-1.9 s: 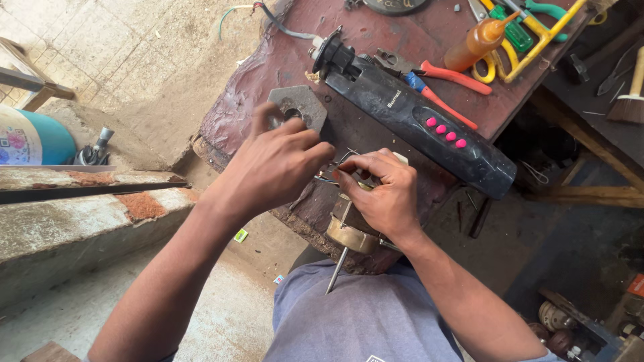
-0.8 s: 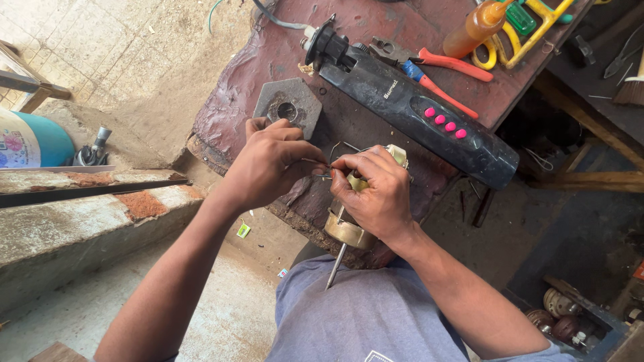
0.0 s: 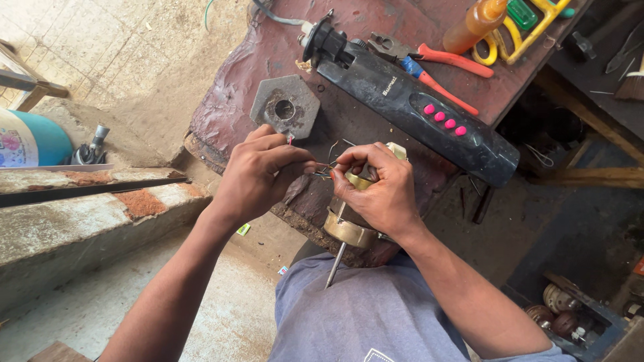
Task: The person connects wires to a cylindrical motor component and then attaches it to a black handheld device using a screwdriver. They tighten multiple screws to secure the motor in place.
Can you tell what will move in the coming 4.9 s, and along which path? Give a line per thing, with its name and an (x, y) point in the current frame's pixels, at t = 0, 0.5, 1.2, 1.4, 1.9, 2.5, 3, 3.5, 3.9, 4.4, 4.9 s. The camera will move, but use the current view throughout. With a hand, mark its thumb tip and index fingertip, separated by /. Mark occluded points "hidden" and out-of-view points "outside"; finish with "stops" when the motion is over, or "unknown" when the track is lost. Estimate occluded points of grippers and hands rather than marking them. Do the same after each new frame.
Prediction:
left hand: (312, 168)/(309, 159) (319, 174)/(317, 162) (319, 179)/(324, 169) (323, 177)/(319, 169) (315, 168)/(310, 160) (313, 169)/(302, 162) (314, 168)/(308, 157) (272, 159)/(298, 136) (281, 151)/(281, 126) (279, 158)/(267, 125) (315, 190)/(306, 170)
right hand: (335, 175)/(343, 159) (335, 177)/(335, 162) (335, 168)/(338, 162) (338, 171)/(339, 165) (341, 182)/(341, 159) (337, 181)/(339, 158) (359, 169)/(363, 144) (355, 167)/(355, 152) (312, 186)/(313, 172) (342, 177)/(340, 166) (331, 172)/(330, 160)

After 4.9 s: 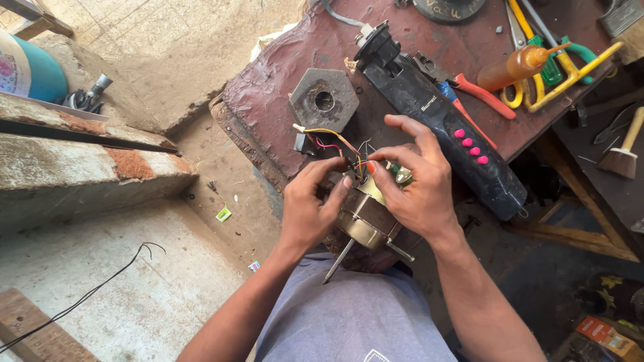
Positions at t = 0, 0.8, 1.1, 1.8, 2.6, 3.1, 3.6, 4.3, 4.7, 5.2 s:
brass cylindrical motor with wires: (372, 214) (369, 217) (370, 217) (373, 211) (373, 211) (389, 198) (380, 212) (374, 220) (373, 228) (373, 226)
dark green-handled screwdriver: hidden hidden hidden (390, 169) (390, 169) (390, 169) (390, 169) (390, 169) (390, 169) (466, 236)
left hand: (347, 182)/(342, 160) (346, 182)/(340, 167) (354, 189)/(353, 176) (335, 186)/(329, 176) (325, 190)/(318, 182) (421, 176)/(415, 140) (424, 174)/(428, 160) (374, 235)/(351, 199) (386, 252)/(353, 209) (388, 246)/(354, 202)
right hand: (372, 167)/(376, 155) (361, 180)/(363, 165) (374, 181)/(366, 157) (457, 152)/(465, 133) (409, 147)/(404, 136) (430, 156)/(428, 145) (444, 168)/(445, 157) (422, 211)/(434, 197) (453, 238)/(459, 237) (478, 261)/(487, 258)

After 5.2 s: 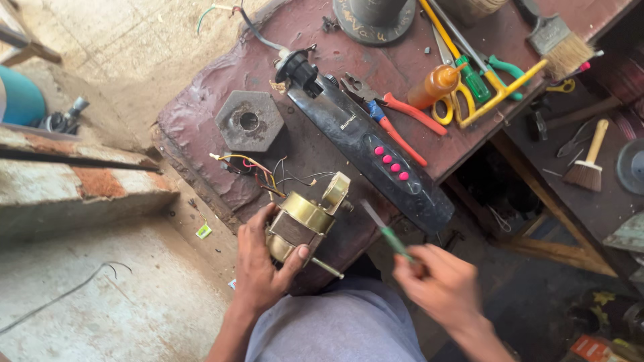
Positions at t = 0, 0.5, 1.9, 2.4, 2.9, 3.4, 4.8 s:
brass cylindrical motor with wires: (298, 229) (307, 232) (315, 232) (309, 233) (313, 230) (317, 214) (317, 214)
black fan column with pink buttons: (364, 147) (364, 147) (372, 153) (393, 142) (452, 130) (480, 143) (366, 221)
dark green-handled screwdriver: (388, 235) (433, 137) hidden hidden (423, 129) stops
gray hexagonal metal block: (249, 121) (249, 121) (249, 121) (249, 121) (249, 121) (261, 128) (312, 54)
left hand: (305, 247)/(271, 204) (314, 251)/(278, 209) (325, 247)/(286, 209) (331, 256)/(277, 216) (339, 254)/(276, 215) (299, 158)/(231, 88) (413, 245)/(384, 202)
right hand: (398, 260)/(407, 256) (439, 152)/(448, 139) (324, 142)/(340, 84) (354, 128)/(368, 57) (417, 124)/(437, 42) (447, 147)/(477, 62) (403, 172)/(384, 121)

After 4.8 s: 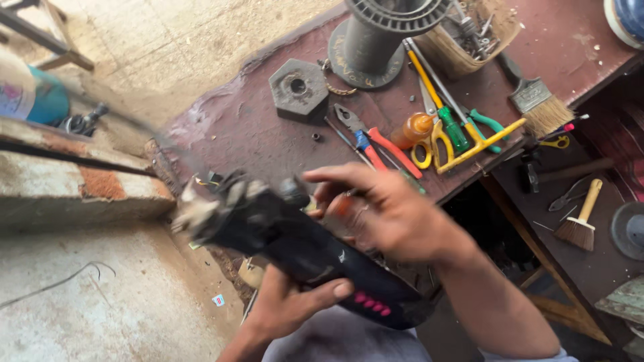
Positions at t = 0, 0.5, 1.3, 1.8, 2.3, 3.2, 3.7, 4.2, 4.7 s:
black fan column with pink buttons: (312, 256) (272, 290) (267, 287) (259, 276) (262, 271) (252, 272) (255, 274) (257, 271) (261, 275)
small cream plastic fragments: hidden (338, 189) (288, 164) (254, 147) (254, 147) (234, 71) hidden hidden hidden
left hand: (347, 288)/(333, 240) (278, 299)/(284, 265) (281, 295)/(283, 262) (280, 289)/(284, 258) (282, 283)/(286, 253) (273, 291)/(282, 262) (274, 288)/(286, 266) (279, 285)/(284, 266) (282, 287)/(285, 266)
right hand: (337, 215)/(326, 164) (355, 200)/(345, 179) (304, 173)/(291, 165) (298, 149)/(281, 134) (272, 146)/(256, 129) (240, 64)/(241, 70) (244, 102)/(232, 99) (207, 130)/(190, 127) (339, 191)/(333, 196)

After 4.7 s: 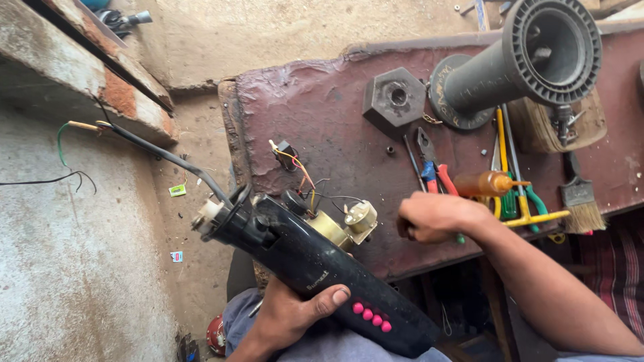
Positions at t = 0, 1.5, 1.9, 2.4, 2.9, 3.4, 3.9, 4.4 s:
brass cylindrical motor with wires: (328, 231) (311, 271) (314, 261) (309, 238) (312, 199) (310, 195) (314, 192) (315, 192)
black fan column with pink buttons: (320, 269) (379, 281) (444, 299) (437, 334) (408, 330) (396, 321) (386, 327) (375, 309)
left hand: (343, 293)/(342, 270) (324, 297)/(288, 254) (325, 289)/(292, 240) (319, 265)/(290, 217) (321, 233)/(297, 173) (321, 238)/(294, 168) (320, 209)/(296, 162) (320, 206)/(294, 164)
right hand: (403, 218)/(391, 219) (385, 329)/(376, 245) (428, 322)/(455, 270) (415, 337)/(462, 316) (395, 341)/(416, 300) (384, 336)/(402, 291) (371, 336)/(400, 294) (355, 318)/(386, 278)

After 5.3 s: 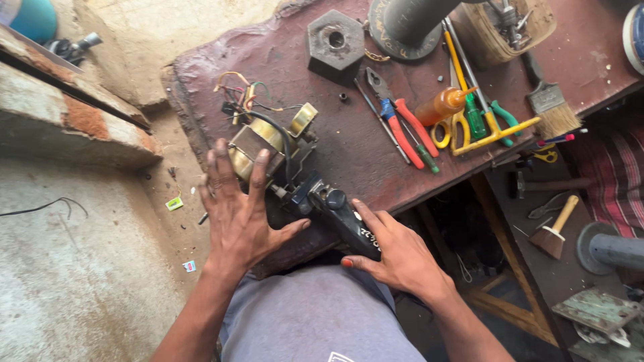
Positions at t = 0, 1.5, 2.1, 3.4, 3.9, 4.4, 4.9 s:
brass cylindrical motor with wires: (257, 149) (246, 133) (243, 127) (239, 124) stops
black fan column with pink buttons: (359, 231) (349, 211) (325, 200) (315, 192) (344, 218) (324, 194) (343, 221)
dark green-handled screwdriver: (420, 147) (338, 221) (307, 207) (299, 202) (301, 215) (306, 204) (303, 215)
left hand: (306, 226)/(263, 150) (289, 178)/(302, 159) (287, 176)/(298, 157) (280, 172)/(293, 154) stops
right hand: (347, 265)/(358, 199) (330, 220)/(330, 206) (306, 210)/(314, 209) (302, 213)/(313, 216) (299, 226)/(302, 207) (306, 208)/(313, 211) (303, 223)/(306, 210)

